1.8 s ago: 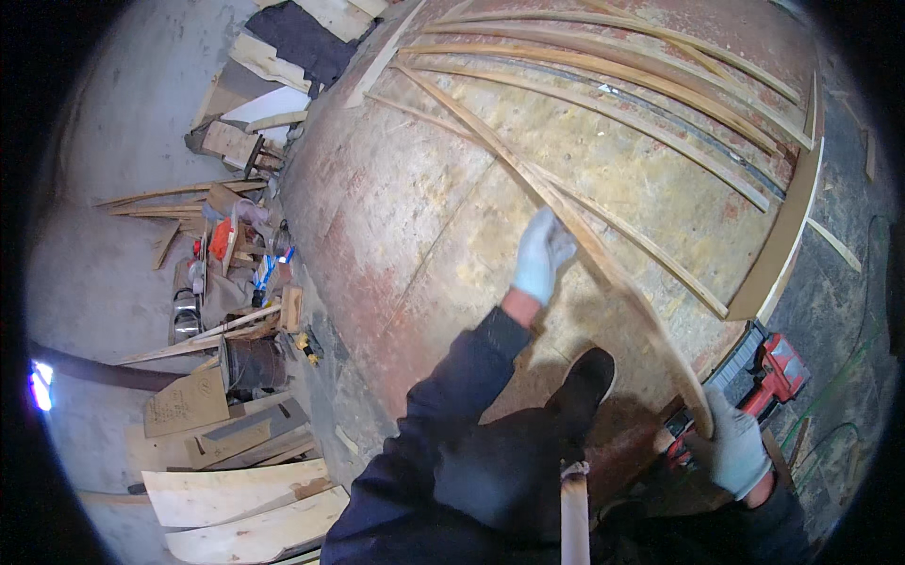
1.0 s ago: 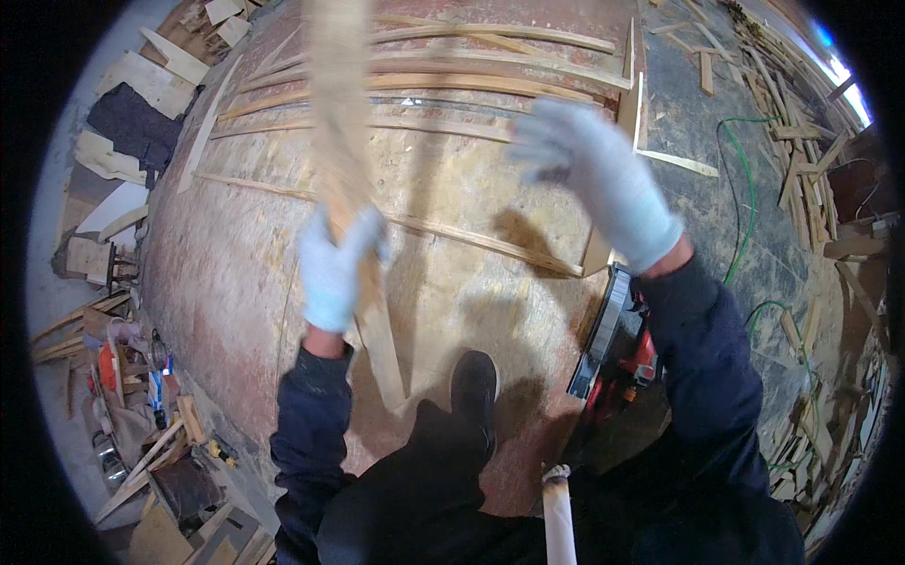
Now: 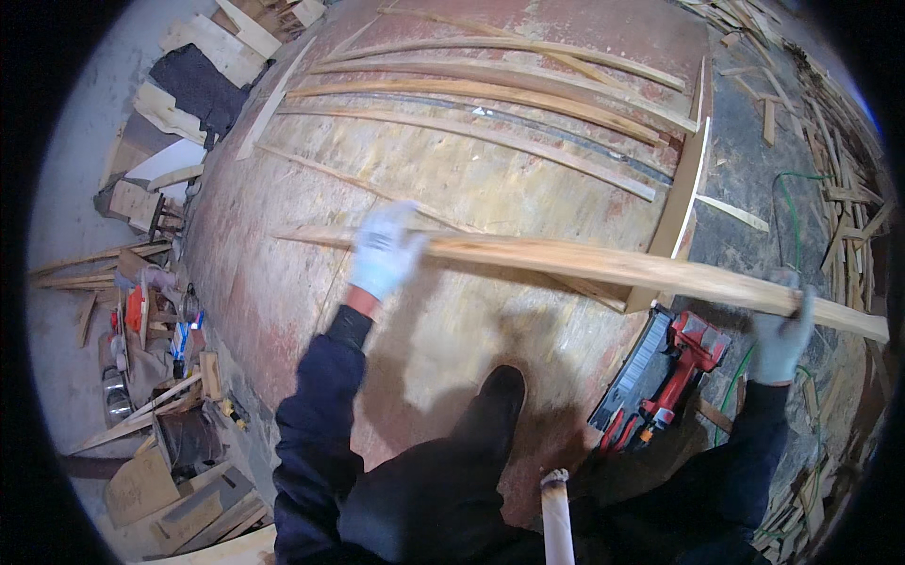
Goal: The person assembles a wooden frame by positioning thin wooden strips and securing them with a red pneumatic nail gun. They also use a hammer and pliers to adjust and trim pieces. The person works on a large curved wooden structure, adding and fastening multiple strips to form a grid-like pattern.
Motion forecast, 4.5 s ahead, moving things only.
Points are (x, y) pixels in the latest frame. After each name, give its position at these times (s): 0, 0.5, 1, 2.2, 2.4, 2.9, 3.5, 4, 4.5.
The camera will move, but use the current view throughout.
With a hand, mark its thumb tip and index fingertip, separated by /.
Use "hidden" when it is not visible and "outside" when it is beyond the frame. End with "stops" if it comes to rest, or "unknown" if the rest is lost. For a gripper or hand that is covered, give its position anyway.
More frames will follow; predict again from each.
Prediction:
long pale wooden strip: (544, 256) (480, 294) (433, 257) (502, 254) (511, 245) (522, 231) (534, 239) (540, 242) (517, 230)
red pneumatic nail gun: (679, 360) (679, 360) (679, 360) (679, 360) (679, 360) (694, 363) (700, 364) (720, 376) (724, 383)
left hand: (424, 243)/(413, 212) (523, 318)/(547, 295) (490, 295)/(511, 283) (579, 317)/(603, 298) (574, 300)/(591, 285) (584, 282)/(587, 264) (597, 286)/(599, 268) (608, 291)/(613, 270) (599, 293)/(597, 272)
right hand: (805, 290)/(789, 271) (716, 414)/(727, 373) (706, 408)/(710, 384) (616, 338)/(619, 321) (694, 320)/(695, 306) (681, 407)/(680, 402) (679, 370)/(670, 372) (684, 398)/(681, 394) (695, 412)/(688, 398)

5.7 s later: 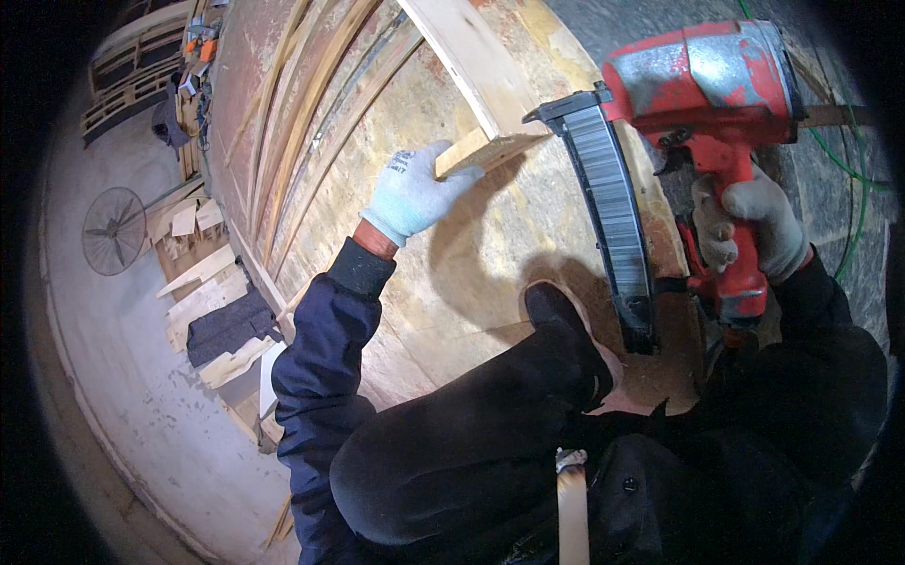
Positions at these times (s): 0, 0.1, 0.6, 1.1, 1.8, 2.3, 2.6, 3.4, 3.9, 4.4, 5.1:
long pale wooden strip: (455, 155) (456, 154) (454, 152) (455, 153) (457, 159) (456, 158) (457, 157) (452, 159) (453, 157) (338, 256) (322, 231)
red pneumatic nail gun: (700, 138) (698, 140) (687, 140) (684, 137) (680, 128) (679, 128) (680, 130) (676, 132) (704, 115) (753, 24) (744, 34)
left hand: (474, 176)/(459, 157) (474, 174)/(461, 156) (479, 170)/(459, 162) (479, 169)/(460, 161) (478, 169)/(461, 162) (477, 168)/(460, 162) (476, 170)/(460, 161) (473, 168)/(459, 160) (476, 170)/(462, 160) (484, 164)/(472, 140) (444, 152)/(444, 131)
right hand: (735, 195)/(703, 190) (732, 194)/(700, 191) (719, 197)/(685, 179) (718, 189)/(684, 175) (720, 171)/(659, 156) (722, 170)/(682, 172) (720, 169)/(680, 175) (718, 172)/(661, 170) (736, 147)/(715, 159) (805, 73)/(783, 27) (794, 60)/(780, 45)

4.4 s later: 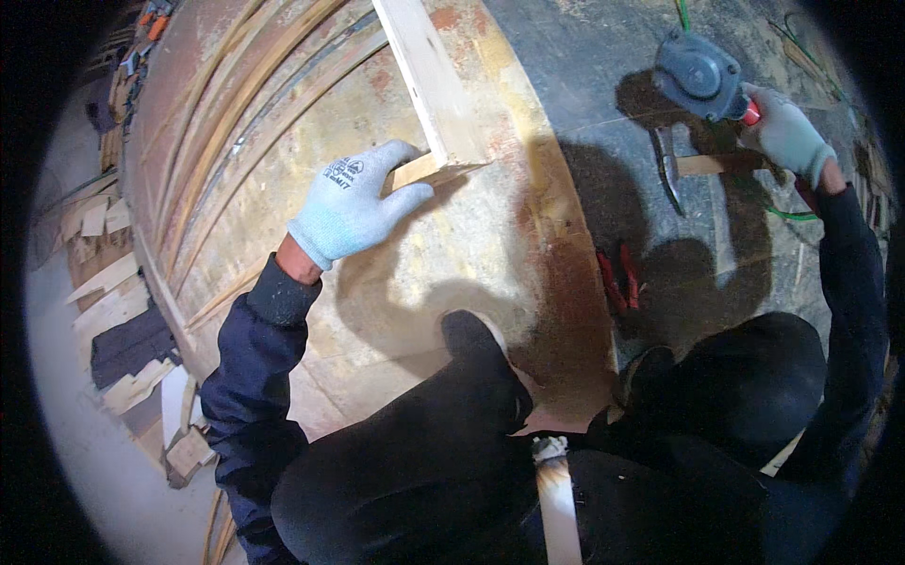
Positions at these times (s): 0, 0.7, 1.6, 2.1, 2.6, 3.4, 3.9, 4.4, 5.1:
long pale wooden strip: (262, 275) (213, 260) stops
red pneumatic nail gun: (703, 82) (630, 45) outside outside outside outside outside outside hidden
orange-tinted wooden strip: (243, 92) (243, 92) (243, 92) (243, 92) (243, 92) (243, 92) (243, 92) (259, 106) (222, 92)
flat whitish wooden strip: (271, 127) (271, 127) (284, 132) (228, 156) stops
left hand: (427, 189)/(415, 162) (381, 172)/(383, 150) (316, 134)/(308, 111) (316, 177)/(318, 169) (248, 291)/(246, 283) (136, 230)/(140, 223) (303, 54)/(293, 39) (330, 43)/(318, 39) (289, 10)/outside
right hand: (744, 128)/(732, 87) (734, 115)/(723, 101) (703, 61)/(698, 47) (641, 42)/(652, 2) (635, 1)/outside (628, 5)/outside (649, 20)/outside (658, 23)/outside outside

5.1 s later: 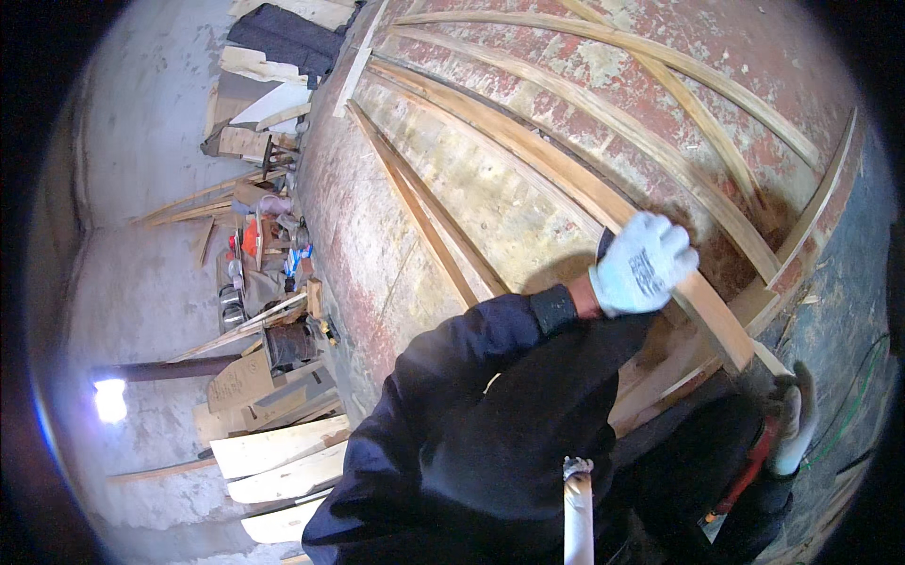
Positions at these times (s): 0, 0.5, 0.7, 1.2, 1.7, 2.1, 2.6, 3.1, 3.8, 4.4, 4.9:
red pneumatic nail gun: (756, 459) (756, 459) (756, 459) (756, 459) (756, 459) (791, 433) (771, 453) (765, 452) (775, 454) (803, 474) (783, 497)
orange-tinted wooden strip: (580, 181) (558, 192) (555, 195) (618, 181) (635, 167) (651, 165) (640, 169) (636, 167) (637, 170) (620, 178) (606, 196)
left hand: (671, 277)/(686, 259) (554, 214)/(540, 181) (532, 186)/(551, 182) (594, 164)/(611, 165) (683, 210)/(699, 221) (665, 152)/(667, 166) (660, 161)/(670, 173) (663, 166)/(676, 168) (662, 168)/(677, 172) (638, 167)/(652, 162) (598, 168)/(636, 173)
right hand: (792, 396)/(794, 374) (724, 375)/(730, 355) (730, 384)/(726, 369) (771, 349)/(745, 352) (785, 330)/(761, 325) (779, 436)/(780, 431) (738, 467)/(757, 473) (733, 464)/(758, 471) (748, 472)/(767, 473) (772, 485)/(778, 479) (793, 475)/(791, 470)

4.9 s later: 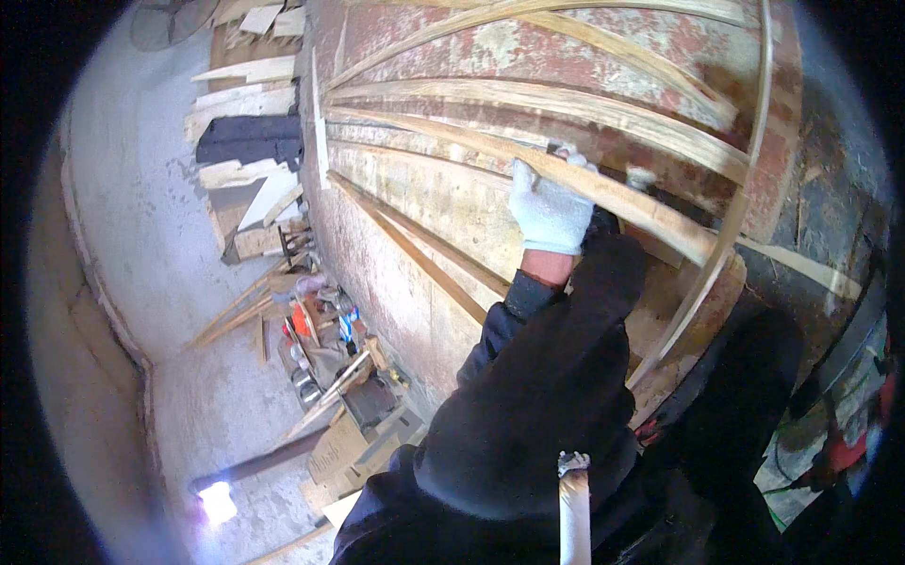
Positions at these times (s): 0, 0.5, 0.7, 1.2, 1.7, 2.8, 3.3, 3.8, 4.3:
red pneumatic nail gun: (841, 424) (853, 403) (877, 341) (837, 335) (820, 325) (820, 323) (816, 319) stops
orange-tinted wooden strip: (552, 168) (521, 192) (560, 172) (572, 136) stops
left hand: (512, 155)/(551, 139) (491, 175)/(531, 160) (533, 154)/(565, 150) (537, 118)/(563, 108) (553, 115)/(575, 105) (555, 118)/(578, 112) stops
right hand: (857, 383)/(856, 375) (865, 373)/(855, 370) (877, 389)/(859, 383) (842, 385)/(819, 386) (821, 367)/(798, 380) (823, 366)/(800, 380) (818, 361)/(793, 377) stops

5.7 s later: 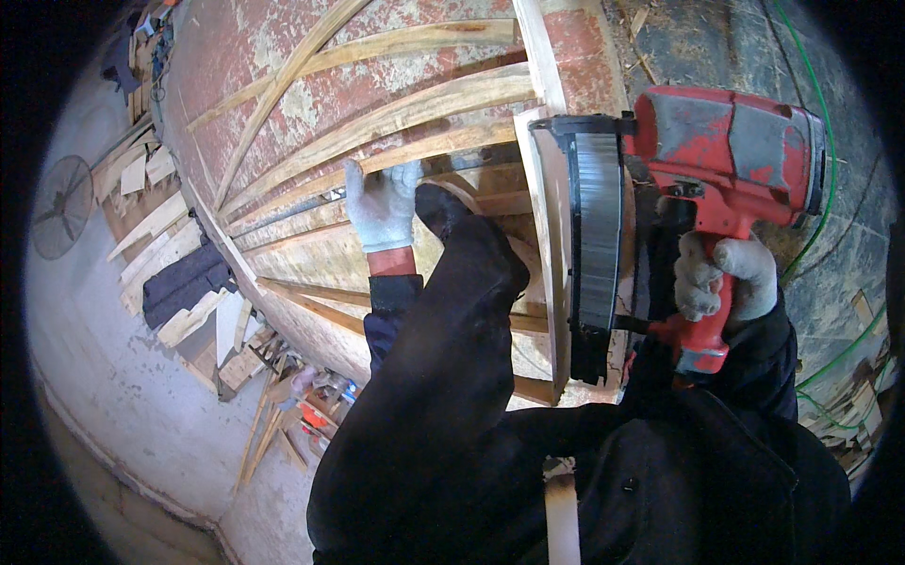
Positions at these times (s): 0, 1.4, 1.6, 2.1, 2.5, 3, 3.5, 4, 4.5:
red pneumatic nail gun: (704, 192) (693, 190) (696, 194) (703, 201) (710, 202) (703, 203) (700, 202) (693, 210) (694, 212)
left hand: (344, 165)/(367, 142) (342, 174)/(364, 147) (344, 174)/(365, 147) (335, 172)/(378, 152) (356, 167)/(374, 161) (356, 168)/(371, 157) (348, 166)/(369, 151) (351, 162)/(370, 146) (352, 161)/(371, 143)
right hand: (728, 248)/(711, 271) (721, 237)/(696, 251) (720, 244)/(697, 259) (732, 250)/(713, 274) (732, 252)/(670, 214) (723, 257)/(664, 224) (721, 254)/(690, 252) (713, 263)/(659, 235) (706, 274)/(702, 287)

